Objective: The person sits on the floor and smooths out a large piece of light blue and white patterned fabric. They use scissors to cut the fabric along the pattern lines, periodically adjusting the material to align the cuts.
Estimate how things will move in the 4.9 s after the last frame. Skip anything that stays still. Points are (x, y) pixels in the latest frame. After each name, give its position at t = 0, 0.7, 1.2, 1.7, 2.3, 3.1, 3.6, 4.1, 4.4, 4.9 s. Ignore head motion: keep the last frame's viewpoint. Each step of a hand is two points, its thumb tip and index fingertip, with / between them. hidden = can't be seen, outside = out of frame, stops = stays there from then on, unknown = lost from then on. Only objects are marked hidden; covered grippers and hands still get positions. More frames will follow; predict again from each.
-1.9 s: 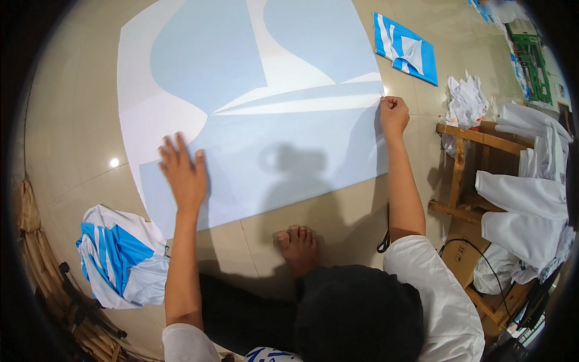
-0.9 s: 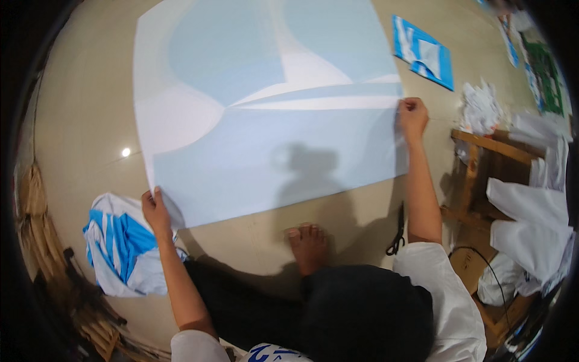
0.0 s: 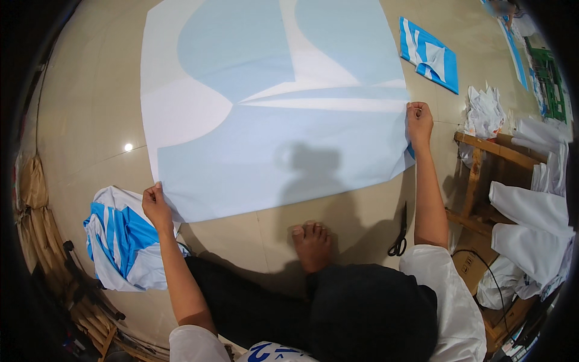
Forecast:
large light blue and white patterned fabric: (276, 98) (274, 99) (273, 99) (275, 99) (274, 100) (268, 98) (266, 99) (261, 100) stops
left hand: (156, 184)/(159, 192) (155, 186)/(155, 192) (155, 189)/(155, 197) (156, 190)/(159, 198) (159, 192)/(161, 203) (154, 179)/(151, 183) (155, 164)/(151, 168) (154, 162)/(152, 168) (149, 164)/(148, 170) (151, 166)/(148, 171)
right hand: (407, 104)/(409, 107) (406, 109)/(409, 114) (400, 126)/(406, 124) (400, 138)/(406, 143) (402, 147)/(405, 153) (400, 138)/(409, 132) (271, 130)/(269, 102) stops

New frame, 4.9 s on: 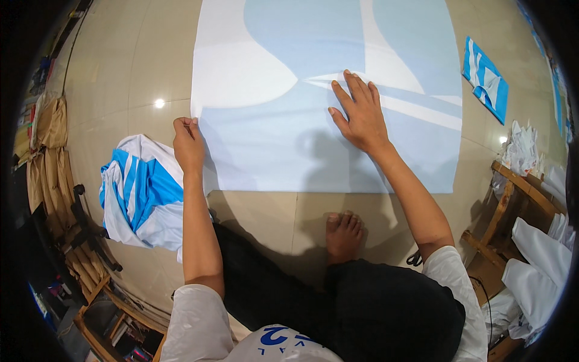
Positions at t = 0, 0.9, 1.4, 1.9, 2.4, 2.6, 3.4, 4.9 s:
left hand: (193, 119)/(189, 124) (313, 102)/(296, 77) (321, 84)/(310, 58) (310, 140)/(300, 109) (244, 118)/(236, 91) (227, 108)/(215, 84) (282, 83)/(275, 56) (259, 146)/(247, 118)
right hand: (334, 109)/(335, 84) (399, 101)/(416, 84) (432, 104)/(450, 95) unknown

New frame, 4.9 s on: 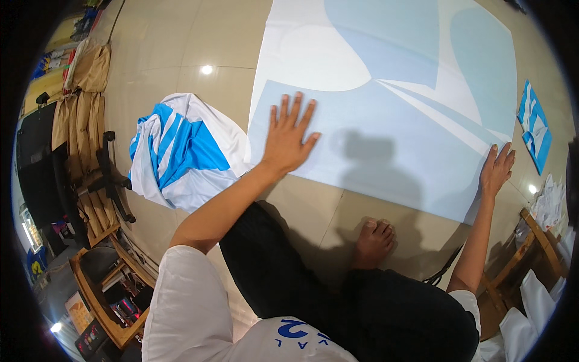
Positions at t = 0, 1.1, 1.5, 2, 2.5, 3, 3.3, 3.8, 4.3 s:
large light blue and white patterned fabric: (396, 89) (406, 88) (407, 95) (414, 109) (418, 100) (404, 97) (406, 105) (402, 112) (390, 121)
black tailor's scissors: (444, 270) (444, 270) (444, 270) (444, 270) (433, 298) (380, 281) (341, 265) (273, 233) (267, 218)
left hand: (318, 133)/(313, 102) (302, 137)/(292, 106) unknown
right hand: (495, 147)/(510, 144) (496, 191)/(498, 200) (503, 196)/(503, 202) (476, 251)/(476, 256) (434, 264)/(441, 266) (413, 251)/(419, 256) (348, 232)/(353, 235) (284, 223)/(287, 233) (274, 216)/(279, 226)

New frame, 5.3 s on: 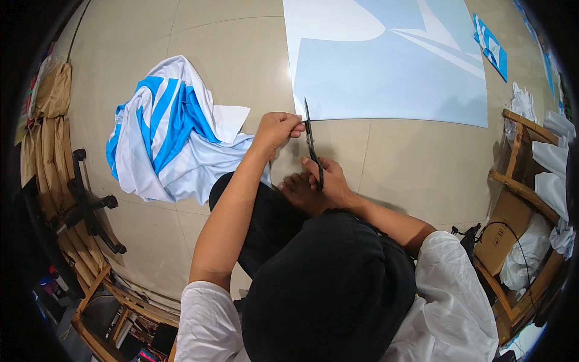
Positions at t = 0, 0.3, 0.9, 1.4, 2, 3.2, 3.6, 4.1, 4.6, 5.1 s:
black tailor's scissors: (311, 145) (311, 144) (310, 144) (311, 145) (313, 145) (316, 136) (318, 133) (323, 133) (320, 126) (322, 124)
right hand: (303, 160)/(308, 172) (303, 159)/(308, 171) (306, 160)/(311, 175) (308, 165)/(312, 177) (313, 167)/(317, 176) (316, 154)/(324, 163) (322, 154)/(330, 160) (328, 152)/(335, 158) (327, 145)/(332, 151) (329, 142)/(335, 147)

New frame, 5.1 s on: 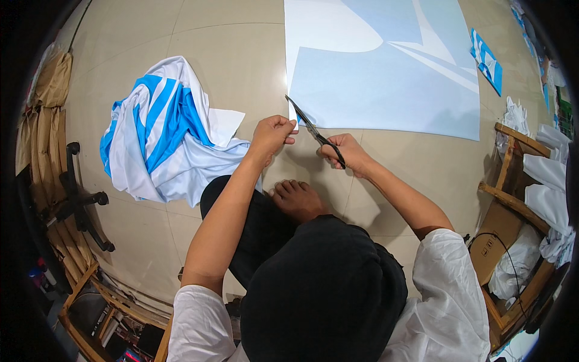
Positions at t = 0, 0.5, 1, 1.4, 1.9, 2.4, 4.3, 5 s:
large light blue and white patterned fabric: (385, 52) (386, 53) (392, 45) (392, 45) (392, 45) (392, 45) (373, 47) (343, 29)
black tailor's scissors: (315, 132) (318, 130) (353, 145) (377, 167) (418, 167) (510, 156) (437, 189) (437, 189)
small white fabric scrap: hidden (293, 119) (337, 166) (359, 184) (402, 179) hidden hidden hidden
left hand: (296, 120)/(294, 127) (295, 120)/(294, 128) (333, 176)/(326, 175) (331, 110)/(322, 80) (322, 111)/(315, 83) (319, 107)/(307, 79) (299, 0)/(282, 1) (232, 22)/(220, 29)
right hand: (321, 151)/(327, 156) (326, 150)/(333, 154) (334, 169)/(334, 169) (353, 188)/(358, 187) (403, 182)/(404, 181) (486, 159)/(493, 156) (463, 98)/(476, 102) (424, 24)/(440, 23)

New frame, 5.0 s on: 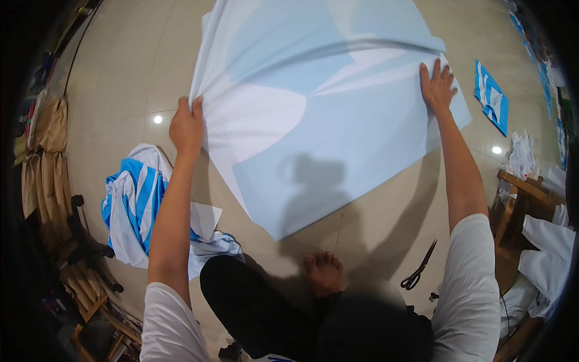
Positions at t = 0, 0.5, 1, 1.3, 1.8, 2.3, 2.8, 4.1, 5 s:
large light blue and white patterned fabric: (321, 95) (302, 111) (303, 109) (305, 111) (306, 131) (302, 147) (302, 135) (308, 138) (311, 152)
black tailor's scissors: (420, 269) (420, 269) (420, 269) (420, 269) (420, 269) (420, 269) (420, 269) (423, 259) (353, 273)
left hand: (199, 99)/(190, 106) (231, 149)/(215, 128) (303, 115)/(302, 83) (306, 135)/(301, 103) (305, 178)/(294, 147) (266, 219)/(271, 207) (295, 217)/(299, 221) (297, 224)/(298, 227) (296, 227)/(297, 230)
right hand: (419, 66)/(439, 59) (390, 47)/(406, 30) (399, 69)/(416, 51) (397, 86)/(416, 64) (323, 204)/(331, 176) (311, 228)/(314, 228) (311, 227)/(314, 224) (415, 264)/(426, 261) (362, 283)/(365, 287)

